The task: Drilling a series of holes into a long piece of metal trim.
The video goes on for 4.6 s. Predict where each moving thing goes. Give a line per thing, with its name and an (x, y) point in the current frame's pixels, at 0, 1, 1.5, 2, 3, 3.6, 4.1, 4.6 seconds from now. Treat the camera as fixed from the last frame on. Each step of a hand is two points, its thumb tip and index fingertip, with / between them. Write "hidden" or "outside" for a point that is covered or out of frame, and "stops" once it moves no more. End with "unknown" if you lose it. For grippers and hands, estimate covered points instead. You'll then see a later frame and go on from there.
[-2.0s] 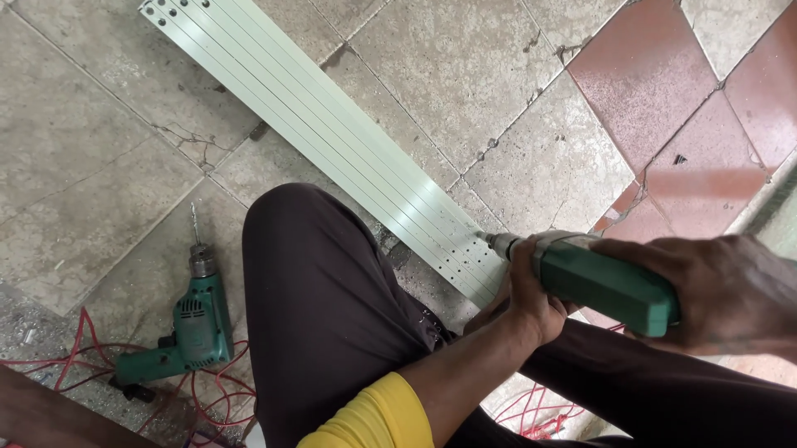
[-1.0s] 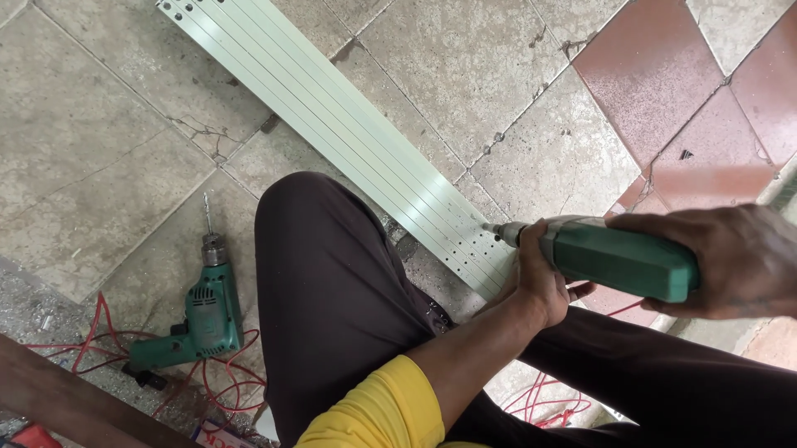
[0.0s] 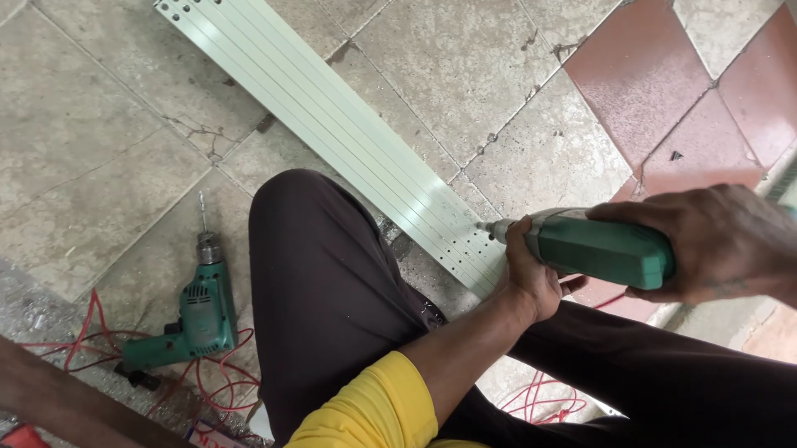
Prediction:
green and grey drill with hole cutter: (583, 246) (620, 266) (605, 289) (583, 267) (593, 272) stops
left hand: (523, 218)/(571, 224) (578, 235)/(592, 225) (625, 291)/(627, 256) (616, 270)/(604, 264) (618, 277)/(597, 274) (622, 287)/(600, 279) stops
right hand: (643, 295)/(599, 218) (732, 343)/(660, 273) (657, 289)/(638, 253) (683, 239)/(676, 198) (686, 242)/(672, 212) (691, 249)/(681, 236) (692, 242)/(680, 232) (702, 243)/(684, 219)

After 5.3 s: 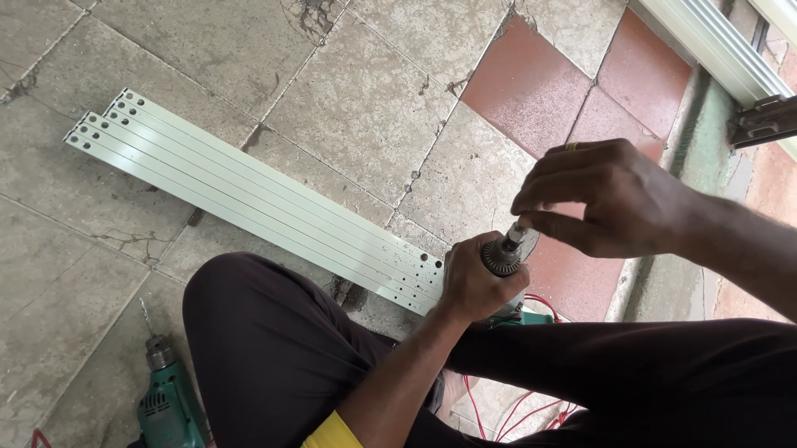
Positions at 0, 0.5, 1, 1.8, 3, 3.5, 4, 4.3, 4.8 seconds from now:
green and grey drill with hole cutter: (502, 266) (520, 274) (507, 266) (510, 264) (454, 284) (481, 250) (525, 267) (516, 299) (506, 272)
left hand: (525, 270)/(509, 270) (530, 284)/(519, 272) (472, 220)/(482, 222) (455, 250)/(502, 252) (498, 295)/(537, 288) (449, 273)/(485, 267) (469, 253)/(504, 248) (459, 270)/(503, 253) (453, 266)/(495, 248)
right hand: (528, 218)/(522, 207) (569, 140)/(564, 118) (589, 309)/(521, 233) (551, 311)/(515, 240) (493, 319)/(449, 262) (542, 277)/(492, 231) (581, 307)/(518, 244) (561, 350)/(502, 278) (566, 312)/(495, 254)

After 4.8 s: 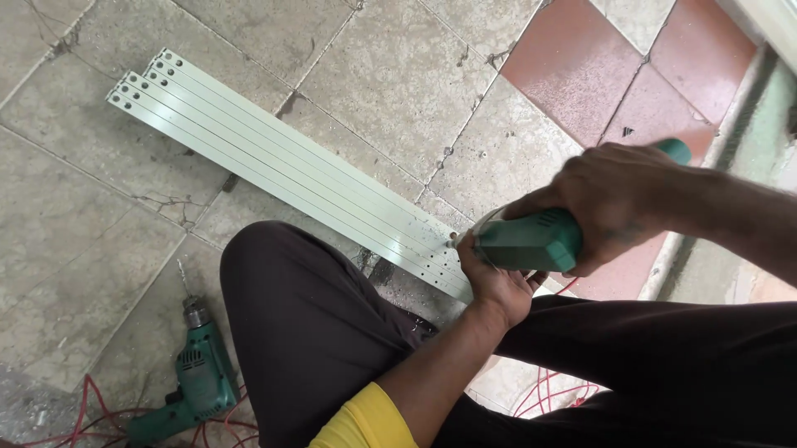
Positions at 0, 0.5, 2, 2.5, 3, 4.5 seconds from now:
green and grey drill with hole cutter: (523, 241) (542, 255) (556, 250) (556, 253) (554, 258) (557, 266)
left hand: (469, 233)/(513, 219) (479, 233)/(524, 222) (578, 259)/(561, 257) (579, 262)/(564, 260) (570, 265)/(556, 262) (573, 279)/(566, 262)
right hand: (581, 283)/(514, 221) (606, 302)/(532, 228) (615, 205)/(597, 161) (633, 198)/(619, 184) (633, 231)/(628, 208) (631, 252)/(621, 239)

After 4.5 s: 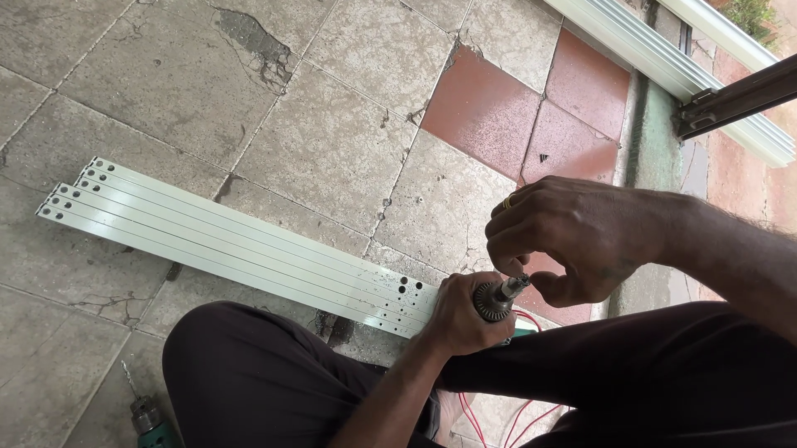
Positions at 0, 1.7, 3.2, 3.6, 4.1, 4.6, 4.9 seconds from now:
green and grey drill with hole cutter: (494, 306) hidden (369, 310) (435, 371) (457, 358) stops
thin metal pin: hidden hidden (309, 307) (438, 296) (494, 247) (500, 329) (494, 343)
left hand: (510, 315)/(502, 300) (229, 426)/(189, 420) (351, 356)/(310, 302) (445, 365)/(421, 295) (477, 365)/(452, 283) (482, 374)/(478, 340) (486, 371)/(480, 350)

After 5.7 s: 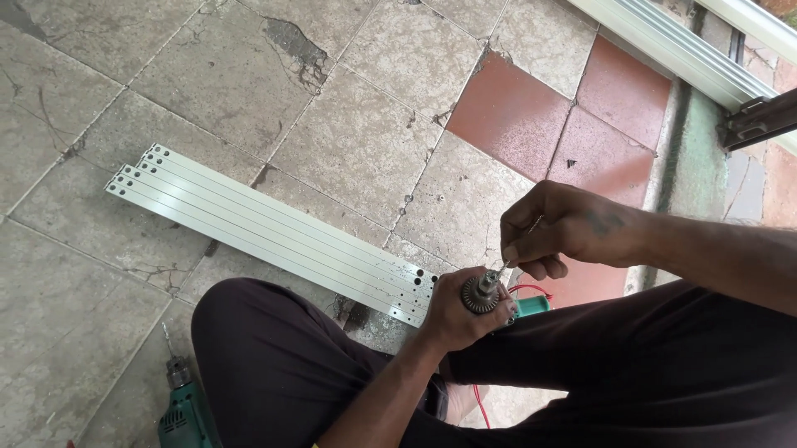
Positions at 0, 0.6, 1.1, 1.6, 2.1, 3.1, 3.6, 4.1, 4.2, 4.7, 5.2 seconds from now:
green and grey drill with hole cutter: (487, 297) (488, 300) (490, 302) (492, 307) (491, 308) (498, 309) (496, 311) (499, 313) (501, 316) (485, 296) (481, 290)
thin metal pin: (521, 241) (524, 198) (486, 259) hidden hidden (479, 260) (506, 278) (516, 286) (519, 294) (509, 209) (501, 260)
left hand: (513, 306)/(502, 302) (512, 308)/(501, 304) (516, 315)/(504, 307) (517, 320)/(510, 308) (519, 320)/(509, 310) (517, 327)/(509, 311) (515, 327)/(503, 315) (517, 331)/(510, 313) (518, 334)/(514, 309) (498, 308)/(499, 291) (498, 300)/(496, 282)
right hand: (510, 257)/(525, 271) (526, 202)/(501, 201) (508, 263)/(502, 276) (512, 291)/(525, 285) (517, 282)/(520, 288) (524, 302)/(503, 290) (522, 267)/(515, 267) (523, 267)/(525, 278) (525, 271)/(516, 292) (526, 199)/(520, 197) (509, 263)/(511, 257)

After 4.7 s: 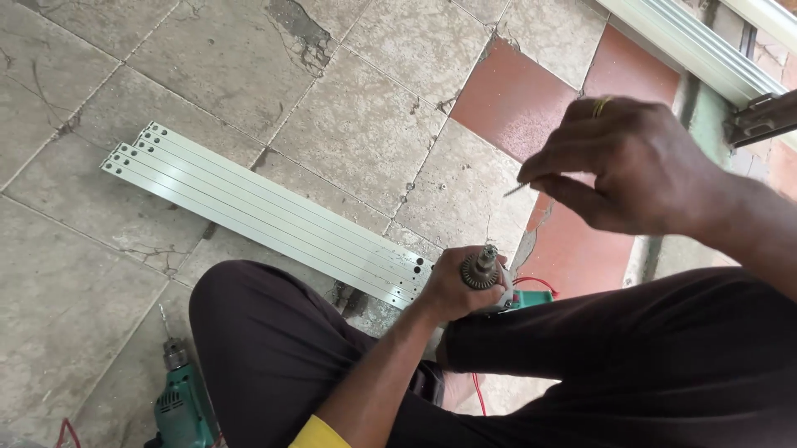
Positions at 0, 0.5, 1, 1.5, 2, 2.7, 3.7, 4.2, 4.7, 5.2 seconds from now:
thin metal pin: (521, 187) (510, 238) (518, 194) (502, 218) (513, 233) (515, 206) (507, 246) (505, 261) (493, 204) (482, 247)
left hand: (501, 290)/(502, 273) (502, 281)/(500, 264) (505, 280)/(502, 263) (504, 287)/(498, 279) (505, 288)/(498, 281) (502, 278)/(497, 271) (503, 294)/(497, 265) (503, 298)/(499, 277) (507, 302)/(504, 283) (502, 299)/(488, 288)
right hand: (539, 176)/(532, 174) (518, 242)/(521, 236) (527, 202)/(510, 184) (520, 222)/(507, 212) (507, 248)/(505, 236) (509, 199)/(517, 224) (531, 239)/(523, 235) (528, 265)/(521, 260) (552, 203)/(512, 205) (508, 286)/(491, 270)

